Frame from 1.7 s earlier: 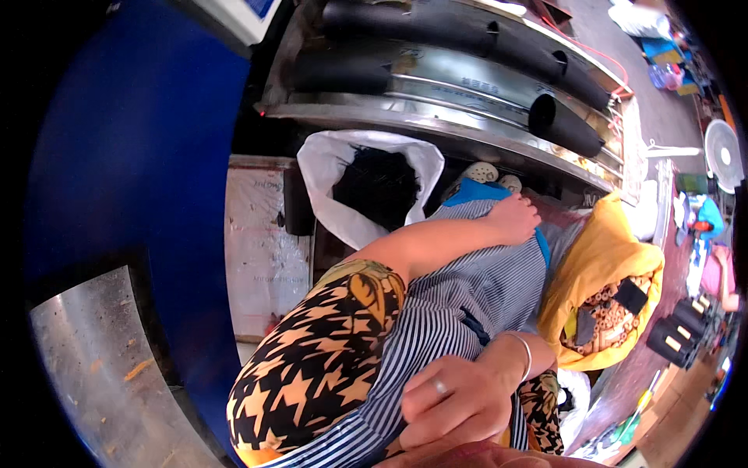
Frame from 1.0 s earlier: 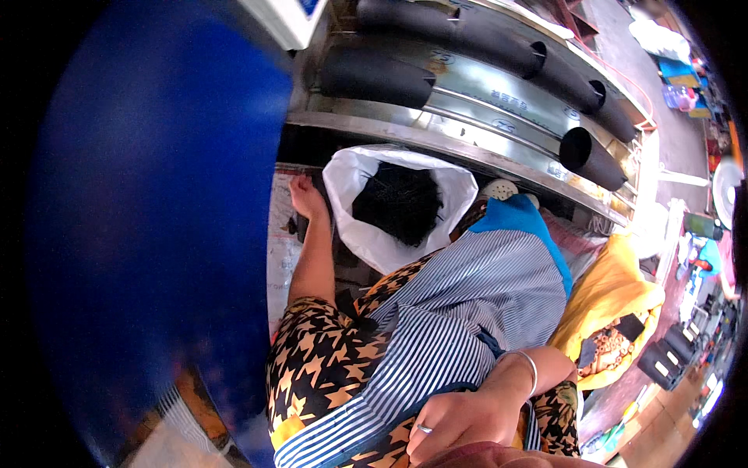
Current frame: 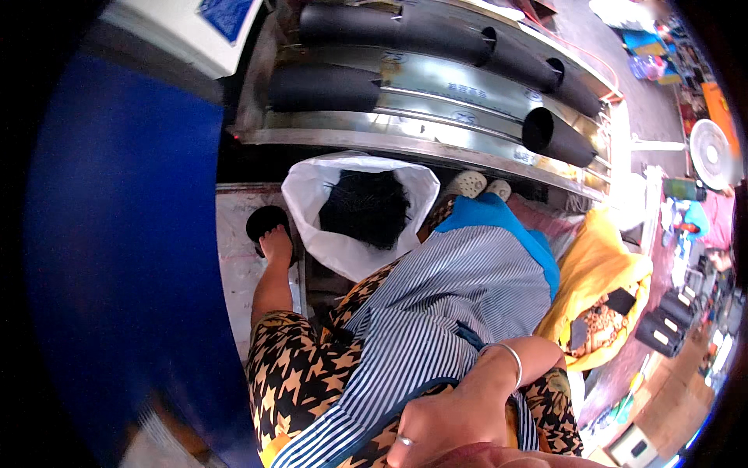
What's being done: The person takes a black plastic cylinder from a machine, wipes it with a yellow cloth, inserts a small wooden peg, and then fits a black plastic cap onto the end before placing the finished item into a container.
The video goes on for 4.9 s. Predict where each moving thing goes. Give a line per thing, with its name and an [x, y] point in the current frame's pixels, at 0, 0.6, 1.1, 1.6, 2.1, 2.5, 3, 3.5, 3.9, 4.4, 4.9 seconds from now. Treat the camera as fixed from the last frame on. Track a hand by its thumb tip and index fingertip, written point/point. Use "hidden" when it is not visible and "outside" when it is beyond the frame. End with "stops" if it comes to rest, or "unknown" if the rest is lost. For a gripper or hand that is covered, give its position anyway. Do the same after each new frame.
black plastic cylinder: [268, 227] [237, 208] [385, 219] [388, 229] [411, 175] [473, 100] [506, 118] stops
black plastic cylinder: [324, 90] [324, 90] [324, 90] [324, 90] [324, 90] [324, 90] [324, 90] [327, 59] [413, 98] [430, 82] [424, 77]
left hand: [282, 235]/[277, 230] [210, 241]/[218, 226] [331, 179]/[348, 179] [358, 181]/[370, 186] [347, 153]/[366, 151] [407, 62]/[401, 70] [449, 80]/[437, 79] [308, 36]/[310, 25] [366, 50]/[372, 27] [372, 31]/[381, 3] [355, 34]/[362, 13]
right hand: outside outside [407, 284]/[414, 247] [388, 289]/[393, 255] [469, 250]/[472, 239] [474, 251]/[477, 240] [474, 245]/[476, 241] [475, 237]/[478, 244] [476, 242]/[479, 248] stops

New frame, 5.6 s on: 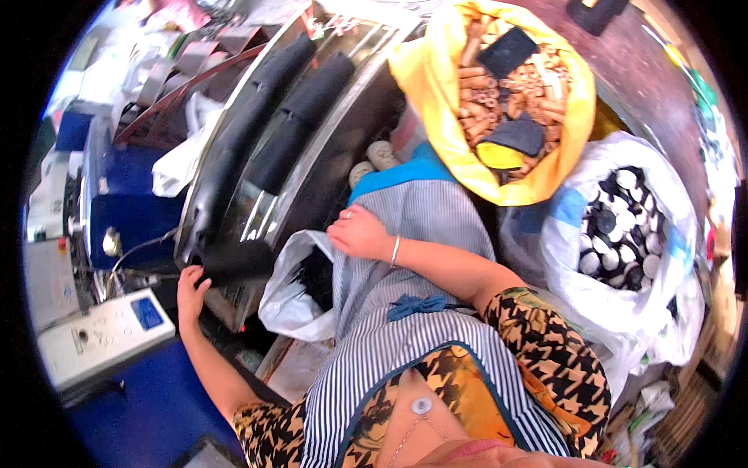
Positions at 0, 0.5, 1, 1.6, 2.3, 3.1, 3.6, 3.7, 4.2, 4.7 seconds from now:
black plastic cylinder: [234, 263] [227, 263] [222, 278] [208, 271] [200, 246] [232, 203] [288, 223] [299, 221] [369, 154] [385, 205]
yellow and dark gray cloth: [510, 144] [499, 154] [375, 181] [222, 258] [214, 267] [321, 137] [255, 143] [300, 107] [441, 168] [534, 123]
left hand: [209, 278]/[204, 267] [210, 263]/[191, 241] [230, 264]/[203, 248] [237, 271]/[200, 253] [226, 278]/[211, 278] [297, 269]/[269, 273] [240, 261]/[262, 234] [246, 257]/[270, 229] [290, 227]/[283, 205] [323, 234]/[324, 219]
right hand: [338, 238]/[341, 234] [512, 142]/[505, 129] [382, 139]/[384, 147] [219, 244]/[221, 241] [240, 280]/[225, 270] [324, 120]/[296, 117] [322, 128]/[278, 129] [343, 109]/[297, 103] [463, 139]/[454, 116] [476, 143]/[485, 137]

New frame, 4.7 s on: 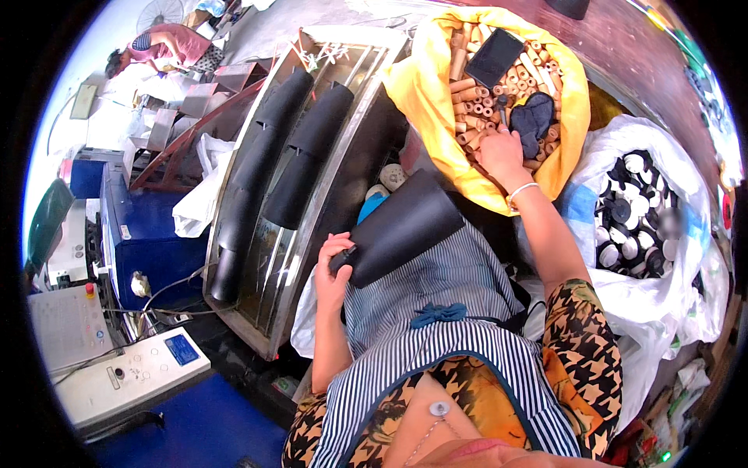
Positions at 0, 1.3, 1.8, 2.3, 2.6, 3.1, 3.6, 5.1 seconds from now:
black plastic cylinder: [401, 229] [420, 224] [298, 211] [299, 239] [304, 223] [328, 213] [323, 219] [334, 208]
small wooden peg: hidden [384, 248] hidden hidden hidden hidden [333, 256] [350, 245]
round black plastic cap: hidden hidden hidden hidden [627, 215] [365, 221] [315, 231] [355, 201]
left hand: [346, 263]/[345, 249] [372, 259]/[367, 244] [291, 252]/[301, 247] [307, 277]/[321, 267] [316, 260]/[333, 248] [328, 246]/[353, 236] [332, 243]/[345, 234] [354, 233]/[363, 224]
right hand: [480, 154]/[488, 146] [396, 244]/[404, 228] [603, 205]/[603, 203] [606, 259]/[611, 249] [618, 217]/[634, 207] [377, 243]/[354, 196] [343, 243]/[299, 221] [351, 221]/[361, 178]

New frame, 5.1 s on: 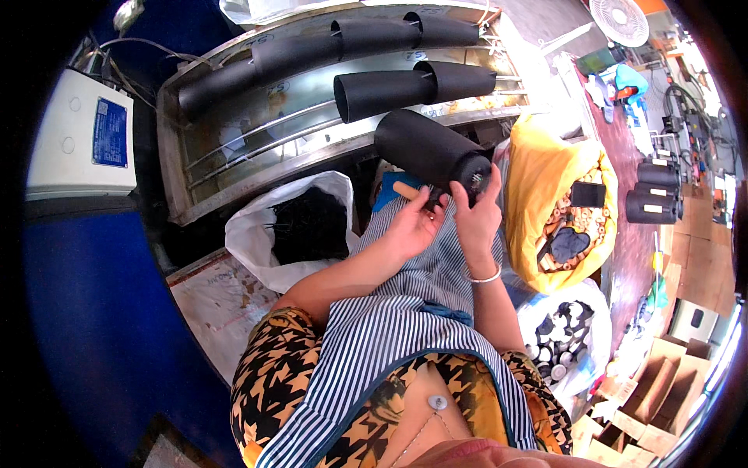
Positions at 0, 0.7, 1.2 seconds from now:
black plastic cylinder: [429, 152] [461, 199] [458, 208]
small wooden peg: [406, 191] [450, 158] [452, 174]
left hand: [423, 187]/[436, 188] [433, 173]/[438, 151] [435, 186]/[441, 168]
right hand: [455, 185]/[493, 169] [505, 362]/[500, 358] [430, 367]/[443, 369]

